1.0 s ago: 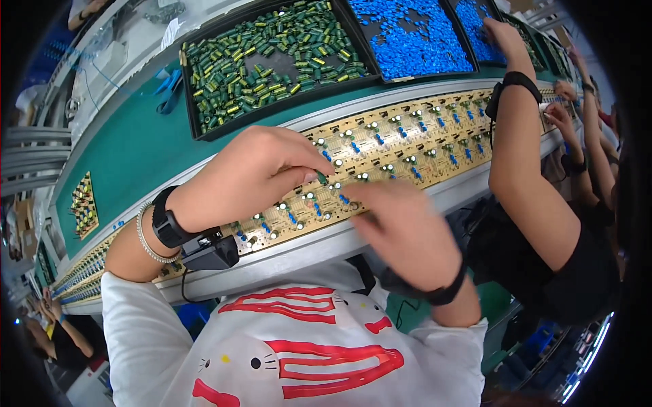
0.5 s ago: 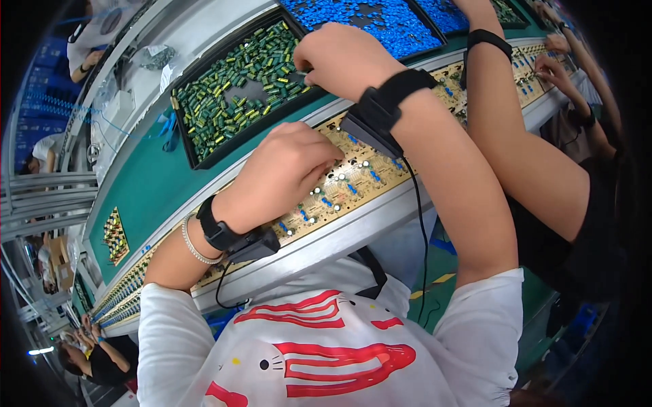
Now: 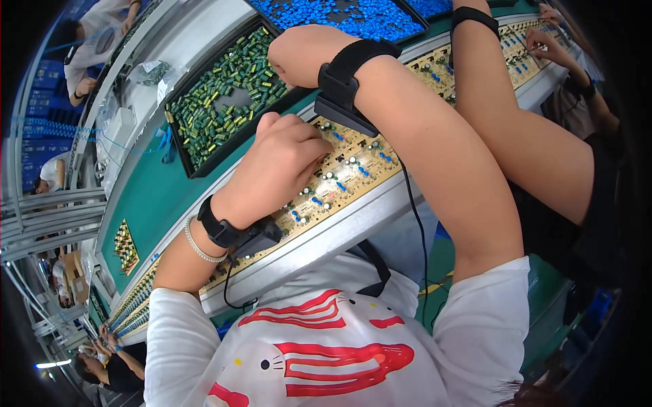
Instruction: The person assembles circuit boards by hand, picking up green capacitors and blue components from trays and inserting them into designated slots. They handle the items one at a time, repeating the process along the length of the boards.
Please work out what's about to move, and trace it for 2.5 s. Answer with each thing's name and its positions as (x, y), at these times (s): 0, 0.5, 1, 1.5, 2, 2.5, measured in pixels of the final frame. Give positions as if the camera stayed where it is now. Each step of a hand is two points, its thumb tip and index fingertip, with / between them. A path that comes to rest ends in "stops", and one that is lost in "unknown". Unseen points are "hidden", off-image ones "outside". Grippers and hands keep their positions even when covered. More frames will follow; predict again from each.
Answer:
green capacitor: hidden (342, 122) (364, 191) (365, 188) (364, 197) (347, 199)
green capacitor: hidden hidden hidden (227, 108) (228, 100) (296, 164)
left hand: (317, 161)/(327, 153) (297, 152)/(309, 129) (228, 131)/(230, 111) (224, 115)/(217, 111) (232, 119)/(231, 106) (295, 176)/(300, 161)
right hand: (301, 74)/(304, 72) (352, 130)/(339, 115) (367, 201)/(361, 188) (369, 194)/(363, 183) (369, 201)/(364, 190) (352, 205)/(347, 196)

